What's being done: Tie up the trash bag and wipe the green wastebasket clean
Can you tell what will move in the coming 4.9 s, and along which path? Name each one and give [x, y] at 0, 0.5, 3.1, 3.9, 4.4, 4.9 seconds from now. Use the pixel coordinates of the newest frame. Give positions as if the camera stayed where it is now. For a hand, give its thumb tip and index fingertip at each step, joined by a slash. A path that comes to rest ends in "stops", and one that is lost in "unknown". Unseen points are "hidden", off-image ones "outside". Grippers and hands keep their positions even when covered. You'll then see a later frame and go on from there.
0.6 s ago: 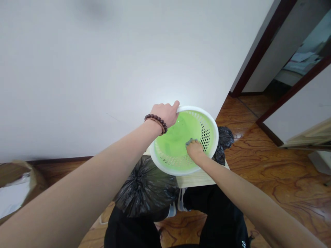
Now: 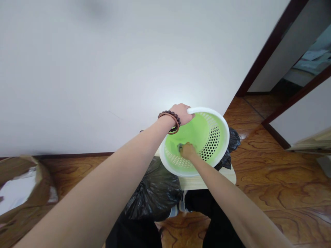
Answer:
small gray cloth: [181, 147] [195, 141] hidden [193, 137] [185, 145] [194, 141]
left hand: [194, 116]/[192, 116] [192, 118]/[194, 114] [192, 117]/[193, 116] [191, 118]/[192, 116] [182, 119]/[184, 98] [192, 115]/[186, 106]
right hand: [182, 148]/[183, 149] [197, 146]/[196, 147] unknown

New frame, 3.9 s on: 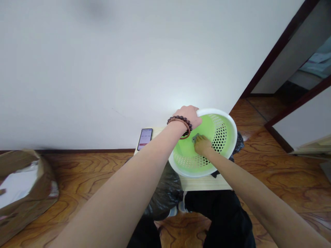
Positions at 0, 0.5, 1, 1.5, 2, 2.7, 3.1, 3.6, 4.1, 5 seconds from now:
green wastebasket with white rim: [202, 142] [198, 145] [196, 147] [201, 142] stops
small gray cloth: [196, 138] [188, 146] [197, 142] [195, 137] [192, 140] [188, 144] [178, 145] [182, 147] [197, 139] [179, 146]
left hand: [197, 119]/[197, 117] [188, 120]/[191, 98] [199, 117]/[192, 107] [206, 112]/[210, 103] [211, 114]/[213, 106] [208, 114]/[210, 105] [208, 113]/[210, 105] [208, 113]/[211, 104] [208, 113]/[210, 104] [213, 118]/[215, 109]
right hand: [194, 146]/[194, 141] [189, 154]/[188, 151] [196, 150]/[196, 145] [194, 144]/[194, 140] [177, 147]/[175, 146] [189, 146]/[188, 147] [181, 148]/[181, 148] [186, 147]/[185, 147] [197, 143]/[196, 143] [183, 150]/[182, 150]

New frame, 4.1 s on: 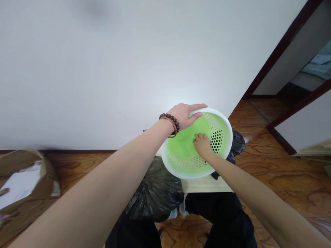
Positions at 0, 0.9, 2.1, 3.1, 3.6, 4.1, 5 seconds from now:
small gray cloth: [195, 140] [178, 147] [202, 133] [188, 141] [195, 138] [199, 138] [190, 148]
left hand: [203, 114]/[206, 105] [208, 119]/[211, 110] [202, 114]/[208, 104] [201, 114]/[206, 104] [203, 113]/[207, 103] [202, 113]/[206, 103] [205, 115]/[211, 106]
right hand: [195, 144]/[194, 144] [181, 151]/[180, 151] [203, 139]/[202, 139] [188, 142]/[188, 143] [196, 141]/[196, 142] [197, 143]/[197, 144] [193, 151]/[192, 151]

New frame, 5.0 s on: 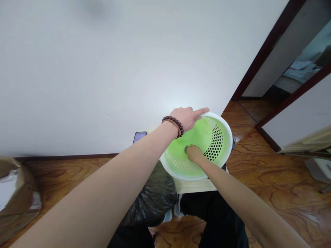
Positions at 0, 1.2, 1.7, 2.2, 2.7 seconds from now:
left hand: [202, 117]/[207, 108] [197, 115]/[200, 106] [201, 118]/[189, 117] stops
right hand: [190, 152]/[188, 151] [187, 150]/[185, 150] [184, 148]/[184, 150] [184, 149]/[183, 149] [174, 148]/[173, 147]

